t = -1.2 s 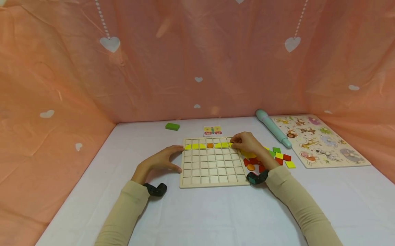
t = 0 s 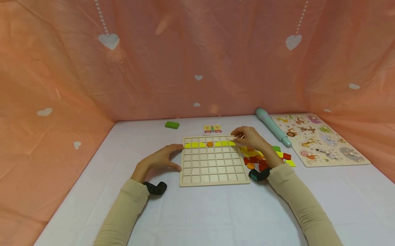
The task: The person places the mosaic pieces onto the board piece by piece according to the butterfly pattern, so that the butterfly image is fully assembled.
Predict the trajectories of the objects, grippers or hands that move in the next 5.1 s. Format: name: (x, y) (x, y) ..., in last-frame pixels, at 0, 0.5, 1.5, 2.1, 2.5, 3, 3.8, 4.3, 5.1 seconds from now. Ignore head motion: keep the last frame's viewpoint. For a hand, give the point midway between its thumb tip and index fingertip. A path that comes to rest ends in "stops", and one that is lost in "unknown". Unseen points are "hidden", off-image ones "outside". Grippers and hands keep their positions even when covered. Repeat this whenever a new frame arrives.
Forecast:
yellow square tile: (244, 149) (244, 149) (243, 144) (212, 129) (188, 138) (187, 149) stops
right hand: (231, 139) (239, 146) (241, 144) (210, 130) (185, 139) (184, 150) (184, 150) (209, 131) (248, 148)

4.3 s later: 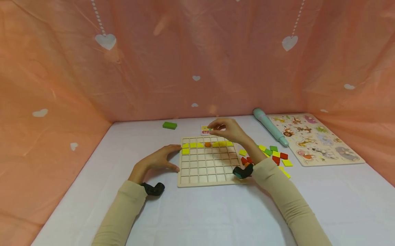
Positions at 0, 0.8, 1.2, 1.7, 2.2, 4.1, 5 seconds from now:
orange round tile: (249, 149) (249, 149) (248, 148) (230, 129) (195, 139) (193, 151) (193, 151)
right hand: (207, 132) (246, 148) (245, 148) (227, 130) (191, 140) (226, 137) (239, 153)

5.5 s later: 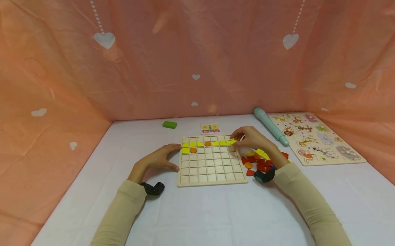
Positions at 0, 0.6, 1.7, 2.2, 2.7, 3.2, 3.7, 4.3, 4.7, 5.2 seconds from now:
yellow square tile: (231, 141) (201, 144) (200, 150) stops
green square tile: (255, 146) (255, 146) (255, 146) (255, 146) (255, 146) (255, 146) (246, 140) (214, 139) (209, 147) (208, 149)
right hand: (229, 143) (197, 146) (197, 149) (207, 140) (245, 138) (249, 146) (241, 141) (209, 139) (203, 148) (204, 149)

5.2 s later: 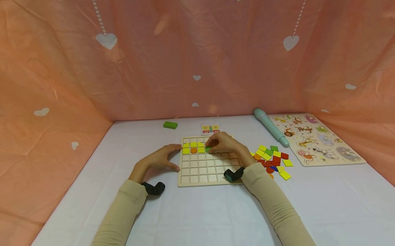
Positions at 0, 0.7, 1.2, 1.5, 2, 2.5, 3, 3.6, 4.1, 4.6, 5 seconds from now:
yellow square tile: (262, 148) (262, 148) (262, 148) (262, 148) (262, 148) (260, 146) (228, 137) (217, 148) stops
right hand: (205, 150) (206, 148) (236, 138) (255, 140) (258, 147) (256, 145) (225, 136) (213, 149) (213, 150) (213, 150) (214, 143)

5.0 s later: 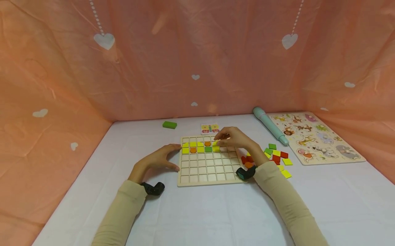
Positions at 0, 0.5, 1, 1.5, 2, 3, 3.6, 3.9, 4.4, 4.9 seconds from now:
orange round tile: (249, 165) (249, 165) (249, 165) (249, 165) (248, 164) (229, 141) (224, 148) stops
right hand: (214, 142) (232, 145) (242, 155) (246, 165) (244, 164) (226, 141) (220, 149) (220, 148) (222, 144) (248, 139)

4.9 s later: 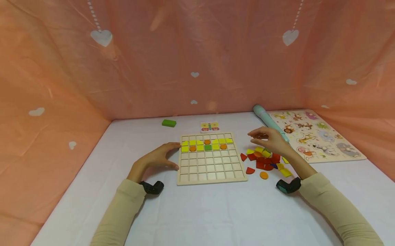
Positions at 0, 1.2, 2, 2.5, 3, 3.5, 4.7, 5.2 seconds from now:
yellow square tile: (259, 150) (258, 148) (237, 137) (230, 145) stops
right hand: (248, 137) (254, 147) (234, 138) (226, 145) (227, 146) (227, 145) (246, 152) (244, 151)

